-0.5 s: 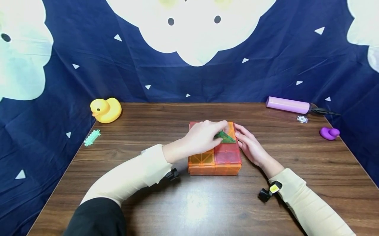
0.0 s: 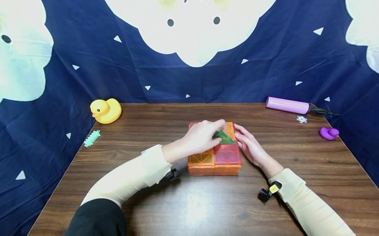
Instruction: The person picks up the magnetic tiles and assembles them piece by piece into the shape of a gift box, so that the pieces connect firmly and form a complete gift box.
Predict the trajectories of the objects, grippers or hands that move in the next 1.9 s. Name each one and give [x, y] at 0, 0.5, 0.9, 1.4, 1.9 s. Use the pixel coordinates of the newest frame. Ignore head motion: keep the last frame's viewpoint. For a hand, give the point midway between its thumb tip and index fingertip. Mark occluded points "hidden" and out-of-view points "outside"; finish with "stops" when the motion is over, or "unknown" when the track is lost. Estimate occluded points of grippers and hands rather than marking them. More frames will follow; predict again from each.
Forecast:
left hand: [217, 136] [217, 134] [183, 117] [180, 156] [185, 152]
right hand: [229, 128] [230, 128] [230, 128] [232, 151] [228, 149]

